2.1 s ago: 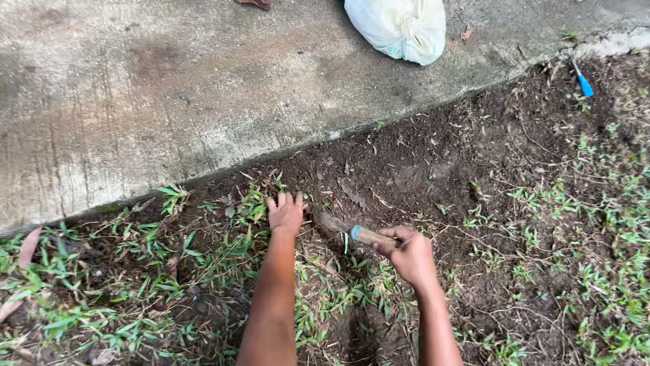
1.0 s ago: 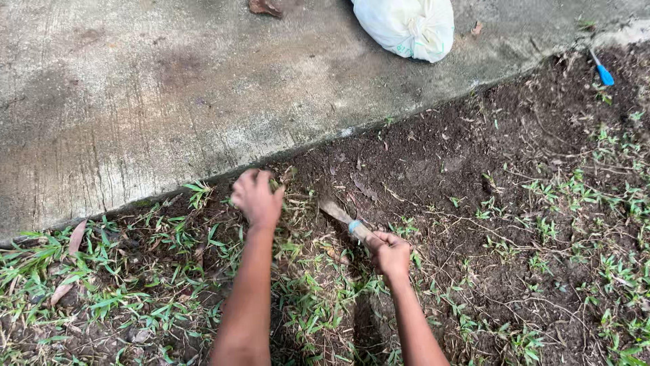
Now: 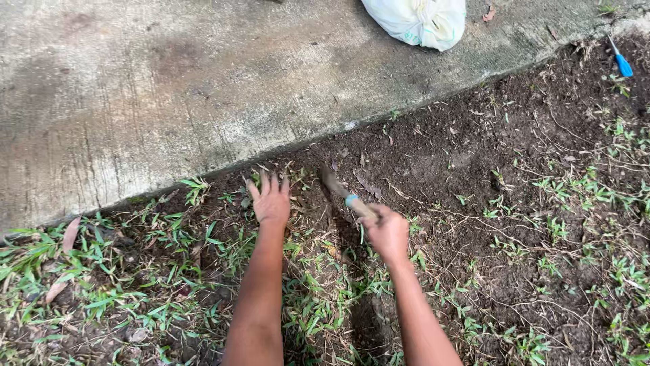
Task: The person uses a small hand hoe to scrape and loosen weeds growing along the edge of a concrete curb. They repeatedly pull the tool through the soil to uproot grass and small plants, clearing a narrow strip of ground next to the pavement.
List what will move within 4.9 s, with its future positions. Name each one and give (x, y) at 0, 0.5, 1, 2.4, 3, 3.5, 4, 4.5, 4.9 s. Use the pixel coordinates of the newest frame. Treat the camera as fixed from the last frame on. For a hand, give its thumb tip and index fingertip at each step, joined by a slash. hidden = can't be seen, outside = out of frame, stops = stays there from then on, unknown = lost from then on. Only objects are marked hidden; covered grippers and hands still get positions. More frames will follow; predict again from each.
wooden-handled weeding blade with blue band: (350, 200) (310, 231) (315, 195) (291, 219) (314, 208) (303, 209) (327, 200) (341, 221) (340, 220)
left hand: (279, 195)/(284, 175) (244, 218)/(245, 222) (233, 208)/(210, 194) (245, 206)/(242, 195) (264, 198)/(262, 181) (265, 193)/(266, 193) (195, 197)/(192, 207) (284, 190)/(285, 184) (291, 197)/(291, 192)
right hand: (364, 220)/(365, 210) (337, 251)/(322, 237) (330, 217)/(333, 206) (314, 234)/(308, 225) (330, 224)/(330, 217) (317, 226)/(322, 213) (350, 213)/(352, 203) (360, 235)/(358, 228) (361, 230)/(360, 219)

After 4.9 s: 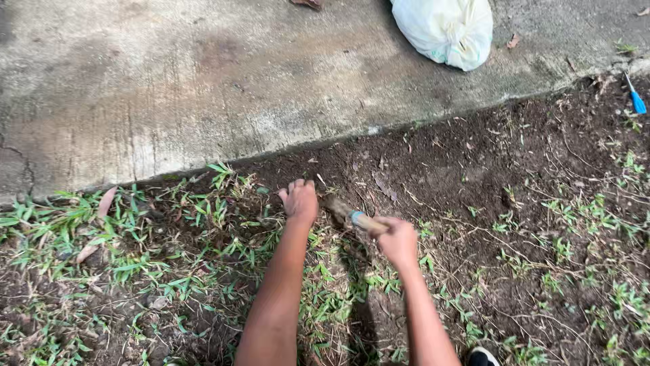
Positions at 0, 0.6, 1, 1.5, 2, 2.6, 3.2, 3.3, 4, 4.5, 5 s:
wooden-handled weeding blade with blue band: (356, 218) (367, 227) (363, 227) (370, 225) (351, 217) (373, 221) (364, 226) (355, 215) (377, 221) (366, 225) (354, 217)
left hand: (312, 191)/(311, 187) (322, 192)/(324, 181) (334, 190)/(344, 172) (337, 195)/(337, 198) (314, 189)/(313, 192) (331, 187)/(334, 176) (334, 185)/(335, 186) (331, 182)/(332, 181) (310, 211)/(306, 217) (320, 199)/(320, 198) (318, 193)/(314, 196)
right hand: (375, 229)/(376, 219) (389, 244)/(387, 239) (379, 242)/(379, 240) (389, 240)/(390, 235) (368, 232)/(365, 221) (394, 236)/(392, 231) (377, 242)/(382, 237) (366, 236)/(372, 227) (399, 235)/(400, 226) (388, 237)/(387, 233) (370, 233)/(371, 222)

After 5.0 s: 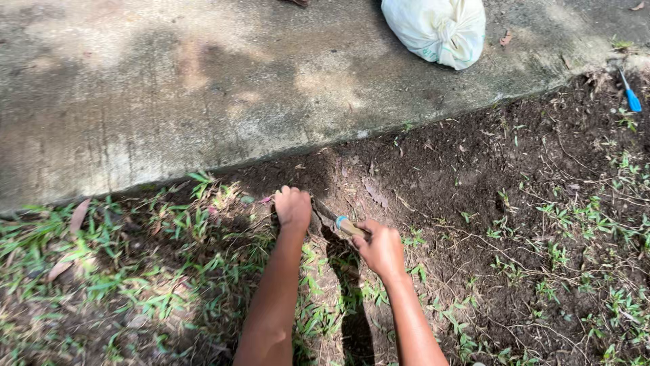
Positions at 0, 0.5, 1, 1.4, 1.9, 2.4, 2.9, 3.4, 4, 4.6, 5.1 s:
wooden-handled weeding blade with blue band: (340, 222) (298, 223) (262, 231) (280, 203) (253, 174) (257, 206) (271, 242) (261, 198) (290, 207) (266, 200) (297, 196)
left hand: (305, 196)/(300, 199) (242, 206)/(240, 201) (231, 194)/(217, 181) (218, 189)/(216, 187) (211, 195)/(195, 185) (219, 204)/(201, 193) (218, 200)/(208, 187) (189, 188)/(190, 181) (217, 206)/(208, 194) (225, 209)/(220, 201) (222, 207)/(215, 198)
right hand: (357, 238)/(359, 226) (315, 239)/(313, 229) (278, 251)/(273, 234) (298, 213)/(290, 206) (269, 186)/(272, 183) (286, 210)/(285, 208) (298, 236)/(279, 234) (292, 211)/(282, 200) (314, 217)/(307, 203) (276, 209)/(273, 199) (319, 204)/(316, 193)

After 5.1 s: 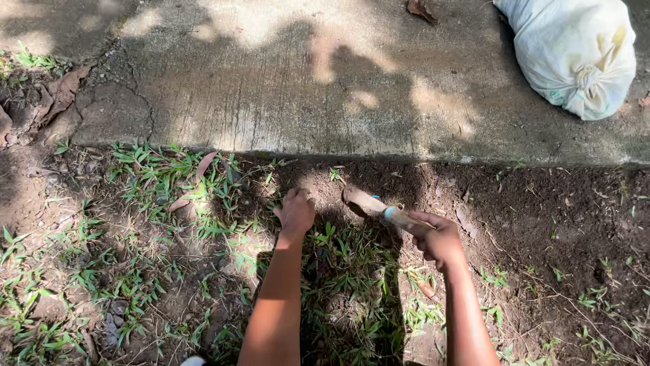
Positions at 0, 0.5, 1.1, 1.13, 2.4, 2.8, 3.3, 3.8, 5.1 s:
wooden-handled weeding blade with blue band: (389, 212) (354, 198) (366, 202) (366, 201) (367, 212) (366, 218) (358, 213) (350, 216) (365, 217)
left hand: (311, 203)/(306, 193) (313, 199)/(308, 191) (318, 202)/(312, 191) (317, 201)/(311, 190) (302, 199)/(301, 188) (302, 195)/(303, 193) (306, 199)/(304, 200) (301, 181)/(303, 186) (316, 193)/(320, 185)
right hand: (411, 226)/(410, 214) (369, 223)/(367, 207) (379, 217)/(382, 208) (379, 218)/(381, 209) (388, 221)/(387, 215) (393, 228)/(388, 222) (377, 223)/(374, 218) (367, 235)/(363, 227) (381, 229)/(379, 221)

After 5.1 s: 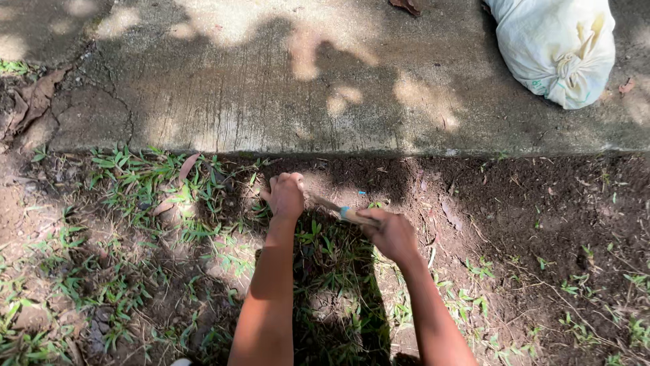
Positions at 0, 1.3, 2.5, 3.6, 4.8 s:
wooden-handled weeding blade with blue band: (344, 212) (357, 224) (355, 241) (402, 217) (393, 231)
left hand: (297, 189)/(301, 182) (298, 204)/(297, 193) (298, 217)/(295, 217) (348, 180)/(344, 168) (340, 194)/(339, 187)
right hand: (361, 223)/(359, 216) (371, 240)/(366, 232) (378, 257)/(374, 245) (423, 235)/(421, 227) (415, 246)/(414, 236)

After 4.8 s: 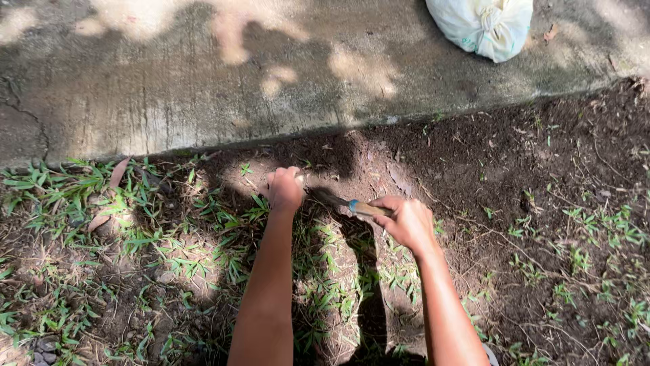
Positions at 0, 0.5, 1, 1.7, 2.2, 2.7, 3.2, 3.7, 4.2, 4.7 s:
wooden-handled weeding blade with blue band: (352, 205) (324, 220) (327, 206) (297, 211) (322, 204) (333, 201) (347, 213) (323, 214) (330, 214) (267, 199)
left hand: (300, 178)/(298, 171) (279, 190)/(273, 179) (266, 198)/(263, 190) (275, 202)/(272, 192) (270, 203)/(265, 192) (272, 199)/(267, 190) (297, 223)/(281, 190) (298, 229)/(285, 194) (273, 220)/(276, 218) (267, 219)/(263, 205)
right hand: (374, 216)/(373, 207) (347, 234)/(344, 229) (351, 213)/(349, 205) (314, 228)/(304, 215) (340, 210)/(338, 209) (355, 213)/(351, 204) (368, 224)/(367, 211) (342, 230)/(332, 214) (359, 222)/(347, 214) (292, 219)/(291, 201)

